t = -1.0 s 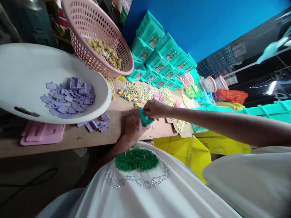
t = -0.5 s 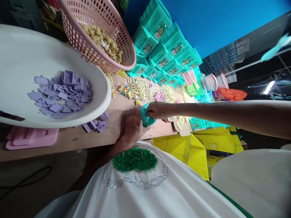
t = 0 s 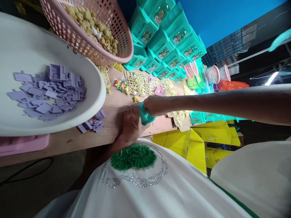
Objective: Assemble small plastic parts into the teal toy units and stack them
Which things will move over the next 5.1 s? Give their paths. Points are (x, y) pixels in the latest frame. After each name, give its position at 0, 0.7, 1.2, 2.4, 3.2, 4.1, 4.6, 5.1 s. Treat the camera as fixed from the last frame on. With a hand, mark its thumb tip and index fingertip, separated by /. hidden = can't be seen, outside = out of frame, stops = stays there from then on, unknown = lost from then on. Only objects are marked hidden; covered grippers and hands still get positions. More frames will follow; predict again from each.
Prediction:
teal plastic toy unit: (145, 115) (153, 111) (197, 84) (186, 87) stops
teal plastic toy unit: (180, 74) (180, 74) (180, 74) hidden (147, 114) (153, 117) (152, 119) (184, 126)
left hand: (149, 119)/(143, 109) (152, 125)/(145, 100) (144, 117)/(142, 95) (152, 122)/(145, 102) (146, 123)/(137, 101) (147, 126)/(142, 102) (149, 126)/(142, 103) (154, 109)/(143, 98)
right hand: (148, 114)/(153, 117) (167, 123)/(167, 100) (197, 89)/(208, 84) unknown

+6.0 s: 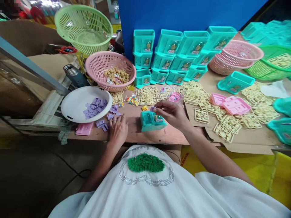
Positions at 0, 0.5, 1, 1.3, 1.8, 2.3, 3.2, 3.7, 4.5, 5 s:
teal plastic toy unit: (152, 121) (152, 121) (144, 120) (143, 120) stops
small purple plastic piece: (152, 109) (153, 115) hidden hidden hidden hidden hidden hidden hidden hidden
left hand: (125, 123)/(125, 114) (132, 121)/(131, 112) (153, 127)/(143, 112) (152, 127)/(142, 112) (153, 127)/(142, 112) (153, 127)/(142, 113) (152, 126)/(142, 112) stops
right hand: (152, 110)/(155, 112) (149, 116)/(155, 118) (149, 119)/(152, 120) (149, 118)/(150, 119) (149, 118)/(150, 120) (148, 119)/(149, 119) (149, 117)/(148, 121) (149, 118)/(149, 122) (147, 118)/(147, 123) (148, 117)/(149, 122)

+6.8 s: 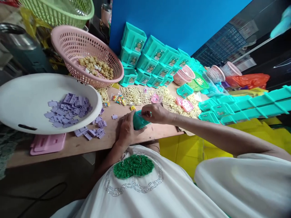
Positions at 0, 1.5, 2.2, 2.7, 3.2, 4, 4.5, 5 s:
teal plastic toy unit: (140, 121) (160, 117) (146, 118) (143, 119) (142, 119) (140, 120) stops
left hand: (144, 126)/(137, 110) (159, 120)/(152, 121) (148, 123)/(139, 110) (149, 124)/(139, 112) (149, 124)/(139, 112) (149, 125)/(139, 113) (151, 127)/(139, 114) (151, 126)/(140, 114)
right hand: (144, 116)/(144, 117) (165, 120)/(153, 119) (148, 113)/(150, 116) (145, 115)/(147, 117) (145, 115)/(146, 118) (144, 117)/(145, 117) (145, 116)/(145, 118) (146, 119)/(146, 118)

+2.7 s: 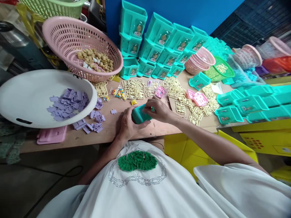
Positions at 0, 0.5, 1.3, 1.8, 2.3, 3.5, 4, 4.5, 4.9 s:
teal plastic toy unit: (141, 114) (141, 115) (139, 115) (140, 117) (141, 117) (140, 115) (140, 116) (144, 118) (159, 119)
small purple plastic piece: hidden hidden hidden hidden hidden hidden hidden (143, 117) (158, 124)
left hand: (147, 120)/(137, 107) (148, 120)/(138, 107) (148, 121)/(138, 108) (150, 123)/(138, 109) (150, 123)/(138, 110) (150, 123)/(137, 110) (148, 123)/(137, 108) (141, 125)/(140, 107) (146, 125)/(154, 112)
right hand: (143, 110)/(146, 113) (144, 110)/(146, 113) (143, 112)/(144, 112) (143, 112)/(145, 114) (145, 114)/(146, 113) (144, 115)/(146, 116) (144, 116)/(146, 115) (148, 120)/(145, 107) (165, 124)/(167, 116)

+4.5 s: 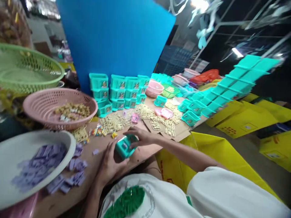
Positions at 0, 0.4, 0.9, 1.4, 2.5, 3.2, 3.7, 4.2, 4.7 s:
teal plastic toy unit: (126, 147) (131, 145) (156, 101) hidden (155, 99) stops
teal plastic toy unit: (118, 82) (118, 82) (118, 82) (118, 82) (118, 81) (132, 133) (132, 147) stops
small purple plastic piece: (125, 145) (138, 146) hidden hidden hidden hidden hidden hidden hidden
small purple plastic piece: (95, 152) (95, 152) (95, 152) (95, 152) (95, 152) (97, 151) (97, 150) (118, 138) (126, 139)
left hand: (126, 154)/(120, 137) (130, 152)/(131, 138) unknown
right hand: (129, 147)/(124, 135) (142, 144)/(142, 138) (163, 97)/(164, 99) unknown

